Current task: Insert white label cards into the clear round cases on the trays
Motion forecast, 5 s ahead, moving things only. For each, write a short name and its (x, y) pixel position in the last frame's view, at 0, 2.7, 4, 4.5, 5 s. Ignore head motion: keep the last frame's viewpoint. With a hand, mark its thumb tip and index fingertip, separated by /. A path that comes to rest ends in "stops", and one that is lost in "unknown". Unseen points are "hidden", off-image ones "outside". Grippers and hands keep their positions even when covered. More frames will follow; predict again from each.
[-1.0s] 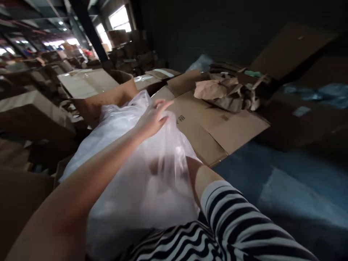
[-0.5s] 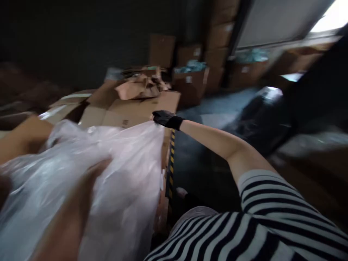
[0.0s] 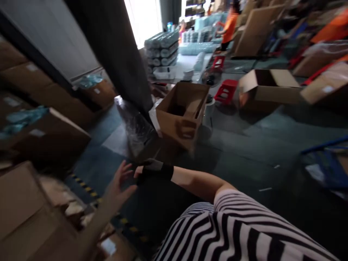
row of clear round cases: hidden (211, 51) (204, 50) stops
left hand: (133, 187)/(124, 162) (225, 57)/(224, 57) (197, 69)/(196, 72) stops
right hand: (135, 165)/(137, 171) (223, 63)/(222, 64) (206, 53)/(205, 54) (197, 66)/(196, 68) (200, 65)/(199, 68)

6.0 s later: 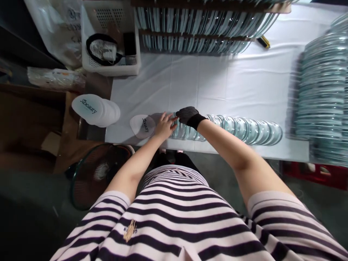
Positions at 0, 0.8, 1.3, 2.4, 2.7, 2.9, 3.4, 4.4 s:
row of clear round cases: (223, 128) (226, 130) (224, 130) (228, 130) (230, 132) (229, 130) (231, 132) (240, 136)
left hand: (176, 124)/(178, 118) (188, 131)/(191, 121) (187, 131)/(190, 120) (196, 134)/(199, 123) (197, 134)/(200, 123) (205, 134)/(209, 123) (207, 135)/(210, 124) (223, 137)/(229, 125)
right hand: (180, 119)/(179, 118) (194, 116)/(194, 116) (192, 137)/(191, 136) (201, 138)/(200, 139) (201, 139)/(200, 137) (215, 122)/(216, 121) (215, 129)/(213, 128) (229, 119)/(228, 121)

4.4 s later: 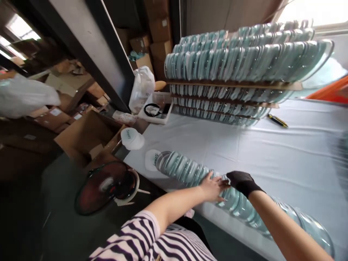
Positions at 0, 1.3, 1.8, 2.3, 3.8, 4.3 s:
row of clear round cases: (231, 197) (212, 186) (214, 186) (209, 184) stops
left hand: (225, 201)/(233, 189) (236, 205)/(239, 191) (234, 206)/(239, 192) (252, 216)/(256, 200) (268, 229)/(275, 213) (286, 241)/(298, 225)
right hand: (233, 181)/(231, 183) (244, 187)/(240, 185) (235, 225)/(231, 221) (258, 196)/(254, 190) (270, 244)/(265, 240) (302, 218)/(297, 215)

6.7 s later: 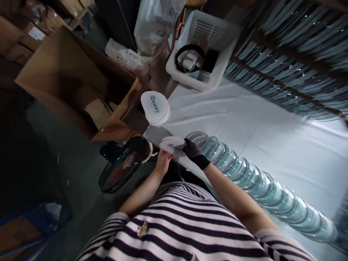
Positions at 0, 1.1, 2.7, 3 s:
small bunch of white label cards: (173, 146) (175, 133) outside (334, 247)
left hand: (170, 152)/(168, 146) (172, 134)/(170, 130) (345, 260)/(313, 230) (336, 258)/(309, 228)

